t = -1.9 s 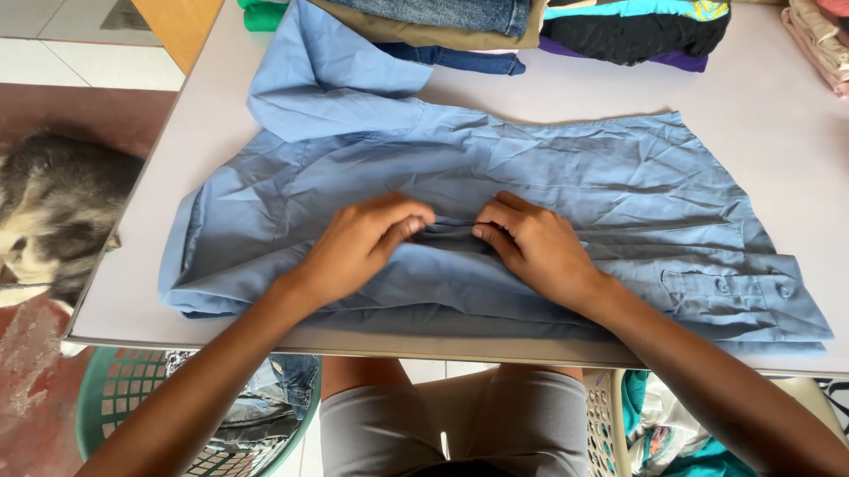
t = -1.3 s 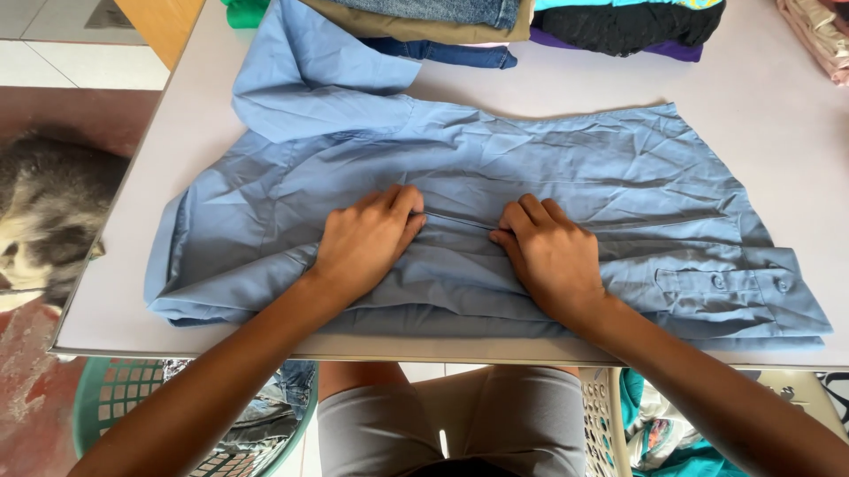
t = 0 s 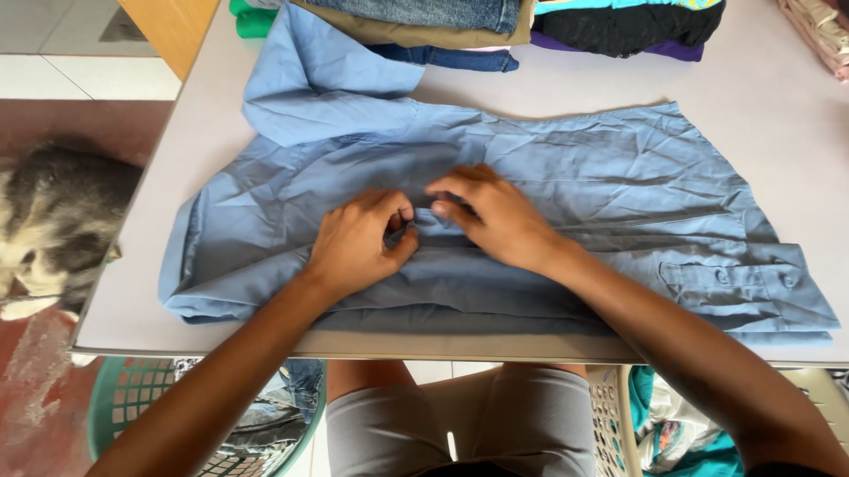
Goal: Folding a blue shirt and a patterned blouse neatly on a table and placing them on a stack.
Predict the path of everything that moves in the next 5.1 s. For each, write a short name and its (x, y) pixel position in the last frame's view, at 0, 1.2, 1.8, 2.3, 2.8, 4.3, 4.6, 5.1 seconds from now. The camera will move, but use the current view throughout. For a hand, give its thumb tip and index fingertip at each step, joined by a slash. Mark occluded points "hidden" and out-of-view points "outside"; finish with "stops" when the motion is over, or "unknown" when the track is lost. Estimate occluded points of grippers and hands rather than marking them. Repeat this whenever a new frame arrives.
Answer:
light blue long-sleeved shirt: (464, 219) (466, 218) (477, 219) (460, 202) (464, 194) (459, 220) (455, 215) (468, 207)
left hand: (416, 233)/(405, 221) (431, 241)/(430, 245) (422, 240)/(413, 234) (418, 242)/(401, 242) (407, 240)/(392, 249) (335, 253)/(351, 206) (365, 277)/(394, 240) (374, 329)/(377, 264)
right hand: (436, 206)/(434, 200) (510, 261)/(512, 251) (578, 255)/(598, 244) (767, 268)/(771, 240) (771, 231)/(787, 217) (579, 273)/(590, 206) (569, 275)/(600, 200) (527, 311)/(518, 248)

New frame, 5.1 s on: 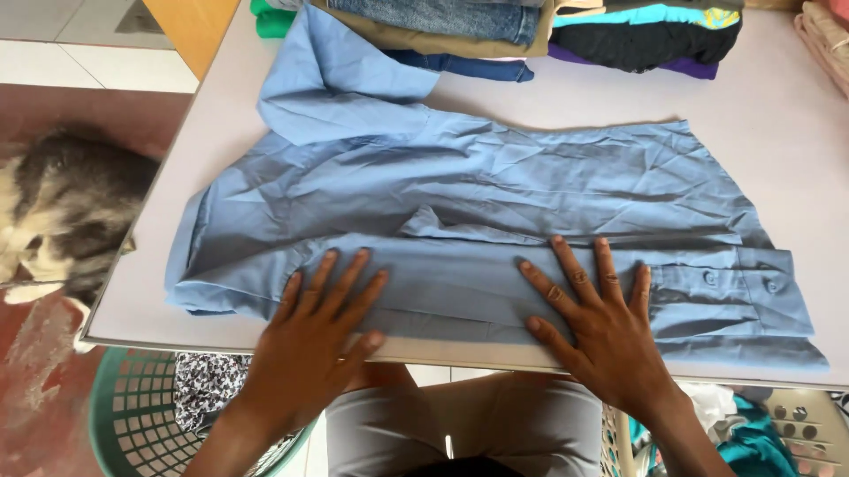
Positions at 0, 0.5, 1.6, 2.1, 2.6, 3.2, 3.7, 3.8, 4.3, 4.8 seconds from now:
light blue long-sleeved shirt: (478, 219) (471, 227) (459, 224) (443, 254) (494, 260) (519, 192) (517, 201) (519, 202) (502, 208) (489, 200)
left hand: (379, 337)/(385, 272) (323, 337)/(317, 265) (334, 47)/(313, 24) (243, 284)/(263, 245) (404, 252)/(443, 200) (493, 223)/(501, 165) (506, 254)/(534, 213) (520, 236)/(537, 210) (608, 281)/(644, 234) (565, 303)/(616, 239)
right hand: (531, 325)/(525, 262) (622, 322)/(621, 263) (657, 124)/(672, 114) (768, 282)/(763, 269) (759, 320)/(754, 296) (738, 241)/(737, 222) (782, 264)/(766, 242) (789, 263)/(772, 247) (700, 207)/(704, 165) (691, 217)/(693, 175)

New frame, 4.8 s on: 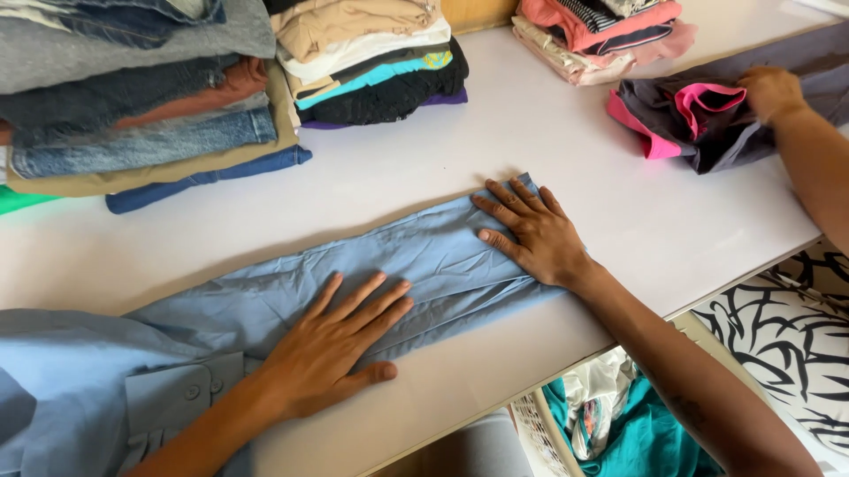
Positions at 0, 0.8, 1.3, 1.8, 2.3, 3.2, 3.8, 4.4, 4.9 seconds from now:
light blue long-sleeved shirt: (292, 305) (278, 331) (293, 330) (275, 323) (302, 306) (256, 360) (260, 363) (313, 318) (283, 343)
left hand: (401, 374)/(413, 297) (230, 373)/(239, 331) (97, 396)/(101, 362) (36, 390)/outside (8, 345)/(11, 340) (1, 409)/(54, 371) (91, 421)/(113, 355) (40, 317)/(46, 312) (55, 354)/(62, 340)

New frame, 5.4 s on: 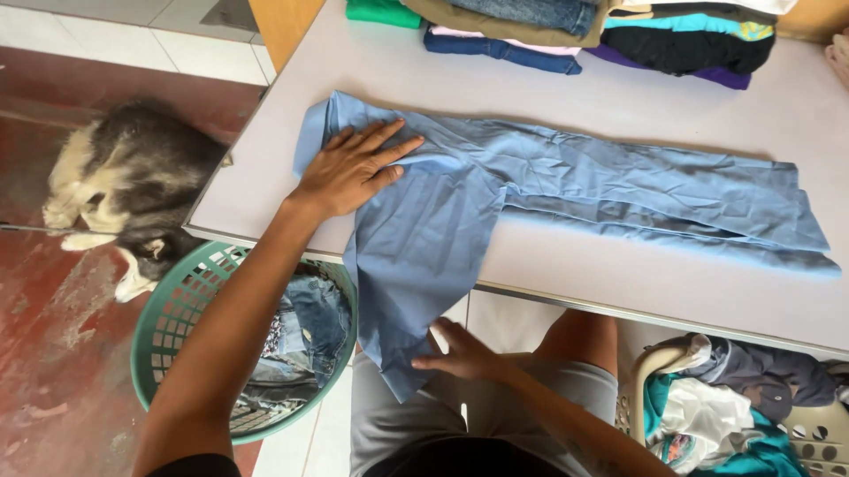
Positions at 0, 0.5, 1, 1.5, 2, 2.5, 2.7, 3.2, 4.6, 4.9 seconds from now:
light blue long-sleeved shirt: (517, 186) (522, 191) (525, 190) (533, 186) (538, 169) (546, 188) (544, 189) (554, 170) (545, 171) (545, 169)
left hand: (401, 170)/(419, 137) (389, 186)/(429, 165) (388, 168)/(396, 171) (397, 129)/(388, 157) (432, 130)/(394, 137) (420, 122)/(421, 128) (404, 127)/(400, 135) (448, 96)/(442, 97) (412, 139)/(388, 160) (439, 158)/(442, 150)
right hand: (416, 360)/(426, 336) (437, 286)/(433, 255) (631, 79)/(561, 117) (566, 203)/(569, 149) (676, 110)/(673, 107) (697, 151)/(710, 158) (705, 150)/(720, 160) (759, 130)/(778, 127) (551, 201)/(559, 197) (562, 193)/(569, 192)

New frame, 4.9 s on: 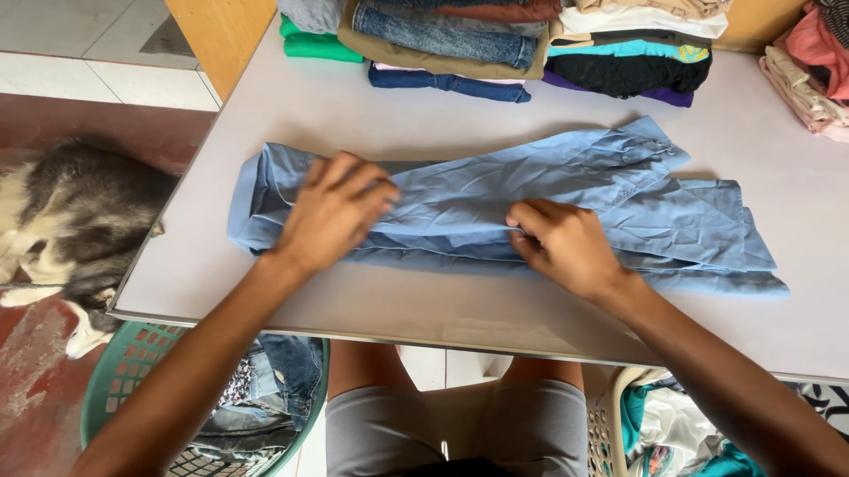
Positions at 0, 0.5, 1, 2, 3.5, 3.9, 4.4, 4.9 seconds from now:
left hand: (383, 208)/(385, 200) (431, 233)/(453, 223) (419, 234)/(475, 209) (440, 228)/(454, 207) (399, 169)/(375, 171) (431, 196)/(445, 187) (435, 205)/(435, 208) (444, 189)/(449, 180)
right hand: (514, 233)/(520, 233) (574, 228)/(546, 182) (728, 175)/(710, 170) (735, 284)/(707, 224) (644, 192)/(667, 197) (665, 174)/(677, 205) (671, 173)/(684, 199) (553, 211)/(566, 186)

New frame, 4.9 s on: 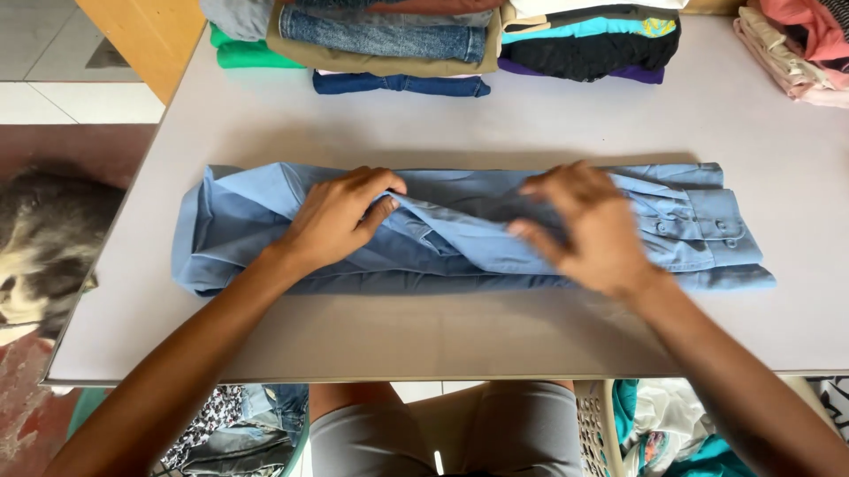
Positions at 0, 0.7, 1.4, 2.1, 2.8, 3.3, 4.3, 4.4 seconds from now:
left hand: (395, 205)/(399, 195) (420, 238)/(416, 233) (418, 260)/(411, 263) (261, 186)/(252, 200) (288, 205)/(294, 210) (384, 239)/(385, 232) (381, 237)/(389, 218) (371, 235)/(389, 210)
right hand: (513, 220)/(525, 191) (459, 211)/(463, 208) (461, 232)/(456, 226) (324, 222)/(290, 209) (479, 223)/(456, 189) (554, 259)/(551, 235) (676, 228)/(651, 202) (677, 230)/(658, 210)

